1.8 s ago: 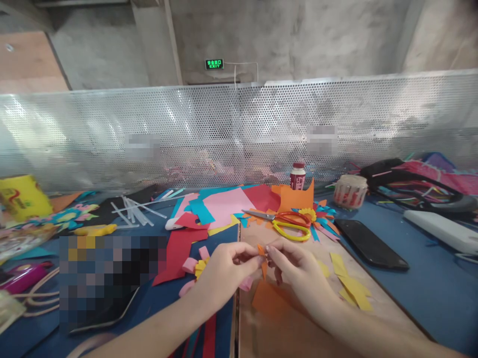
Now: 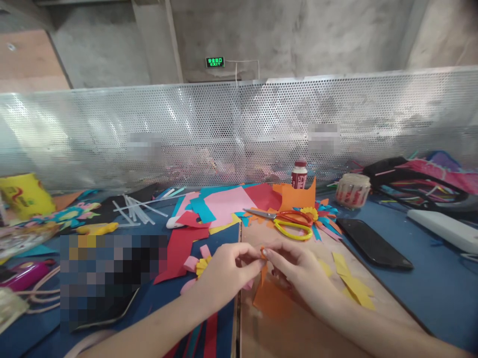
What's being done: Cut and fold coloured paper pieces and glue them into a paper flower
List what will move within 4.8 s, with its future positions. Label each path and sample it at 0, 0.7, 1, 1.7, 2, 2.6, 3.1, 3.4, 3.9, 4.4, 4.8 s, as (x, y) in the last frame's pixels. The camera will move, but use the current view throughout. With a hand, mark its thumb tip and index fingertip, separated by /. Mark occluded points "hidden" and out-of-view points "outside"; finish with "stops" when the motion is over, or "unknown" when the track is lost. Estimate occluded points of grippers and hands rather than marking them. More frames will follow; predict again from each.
small folded orange paper piece: (264, 266) (266, 263) (266, 265) (265, 261) (263, 260) (264, 254) (263, 253) (263, 253) (263, 253) (263, 254) (272, 259)
left hand: (264, 260)/(265, 267) (260, 251)/(261, 253) (258, 251)/(260, 256) (257, 244)/(259, 250) (258, 246)/(258, 249) (259, 253)/(260, 258) (257, 251)/(258, 252) (258, 252)/(258, 252) (257, 250)/(259, 243) (256, 249)/(255, 240) (262, 248)/(267, 242)
right hand: (267, 250)/(263, 257) (267, 253)/(268, 264) (266, 255)/(267, 267) (269, 250)/(265, 261) (267, 255)/(267, 265) (268, 250)/(268, 263) (269, 246)/(269, 259) (269, 245)/(269, 260) (269, 245)/(270, 261) (268, 248)/(268, 260) (272, 249)/(266, 259)

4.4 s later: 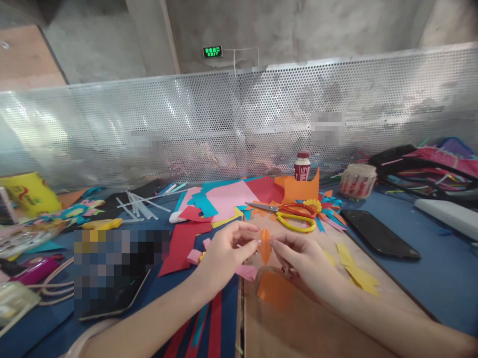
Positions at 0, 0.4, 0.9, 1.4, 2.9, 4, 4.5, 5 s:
small folded orange paper piece: (265, 246) (274, 250) (270, 239) (266, 240) (271, 245) (269, 249) (267, 250) (267, 253)
left hand: (258, 242)/(257, 233) (264, 240)/(269, 234) (260, 235)/(257, 230) (261, 240)/(266, 232) (263, 234)/(271, 227) (271, 254)/(266, 225) (268, 250)/(265, 226) (269, 250)/(263, 225)

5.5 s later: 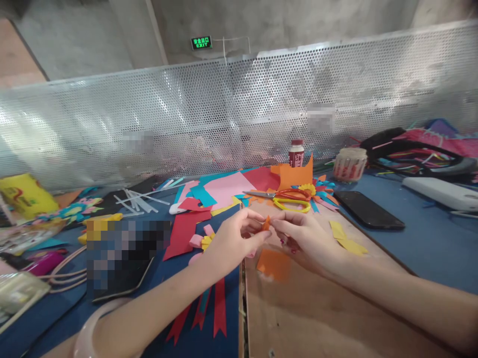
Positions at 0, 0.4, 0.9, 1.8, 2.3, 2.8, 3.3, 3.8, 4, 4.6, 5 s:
small folded orange paper piece: (266, 226) (265, 228) (265, 231) (248, 227) (234, 231) (239, 218) (256, 218) (261, 221) (261, 219) (259, 216) (258, 216)
left hand: (272, 232)/(266, 224) (264, 224)/(266, 221) (266, 227)/(266, 228) (218, 239)/(223, 227) (219, 252)/(222, 231) (233, 221)/(236, 223) (249, 226)/(249, 219) (257, 234)/(249, 227) (253, 230)/(249, 225) (261, 225)/(258, 219) (259, 219)/(255, 217)
right hand: (272, 219)/(277, 230) (273, 219)/(273, 227) (269, 225)/(268, 229) (253, 219)/(253, 225) (239, 222)/(237, 222) (241, 213)/(240, 215) (256, 219)/(250, 218) (262, 226)/(267, 233) (264, 224)/(267, 231) (265, 220)/(270, 212) (263, 218)/(266, 223)

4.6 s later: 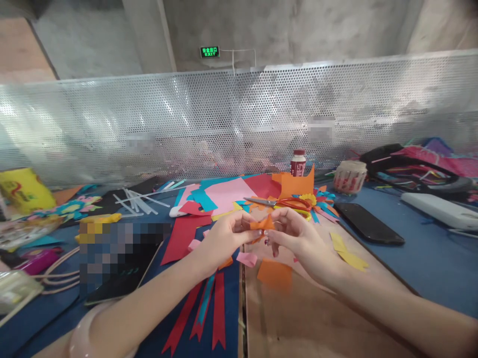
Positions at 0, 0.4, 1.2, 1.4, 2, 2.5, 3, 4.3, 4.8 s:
small folded orange paper piece: (261, 224) (260, 224) (260, 233) (261, 231) (259, 231) (258, 236) (259, 235) (259, 231) (257, 226)
right hand: (268, 229)/(273, 221) (266, 227)/(268, 231) (264, 233)/(269, 237) (267, 232)/(260, 223) (273, 231)/(261, 226) (273, 242)/(256, 229) (268, 235)/(263, 232) (265, 233)/(264, 236) (266, 234)/(258, 225)

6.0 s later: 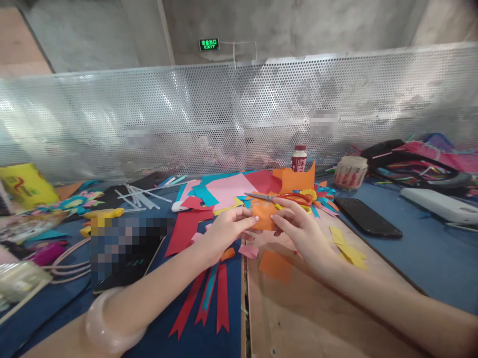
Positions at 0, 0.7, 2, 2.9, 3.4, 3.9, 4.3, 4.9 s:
small folded orange paper piece: (264, 216) (262, 218) (262, 225) (266, 235) (263, 233) (261, 229) (262, 227) (260, 221)
left hand: (261, 219)/(262, 220) (261, 225)/(263, 209) (258, 221)/(257, 221) (262, 229)/(260, 230) (259, 222)/(257, 226) (255, 218)/(257, 221) (248, 207)/(251, 209) (256, 218)/(256, 224)
right hand: (275, 215)/(271, 202) (270, 223)/(265, 211) (269, 222)/(260, 223) (269, 226)/(266, 234) (269, 227)/(264, 234) (270, 222)/(259, 225) (271, 223)/(266, 227) (265, 229)/(262, 213)

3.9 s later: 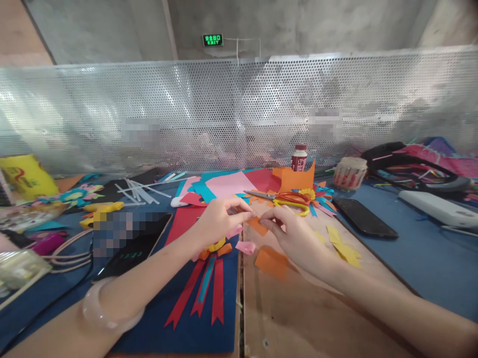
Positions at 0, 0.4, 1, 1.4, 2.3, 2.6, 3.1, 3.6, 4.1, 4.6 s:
left hand: (253, 215)/(255, 218) (246, 203)/(249, 205) (254, 214)/(253, 221) (256, 216)/(251, 223) (259, 220)/(254, 227) (259, 218)/(254, 225) (255, 219)/(254, 215) (256, 221)/(255, 213) (253, 214)/(255, 214) (252, 213)/(255, 209)
right hand: (267, 219)/(256, 221) (269, 220)/(263, 224) (262, 226)/(260, 210) (259, 231)/(253, 212) (261, 231)/(256, 231) (270, 217)/(259, 225) (266, 223)/(260, 225) (265, 222)/(256, 215) (266, 224)/(253, 214) (266, 221)/(262, 224)

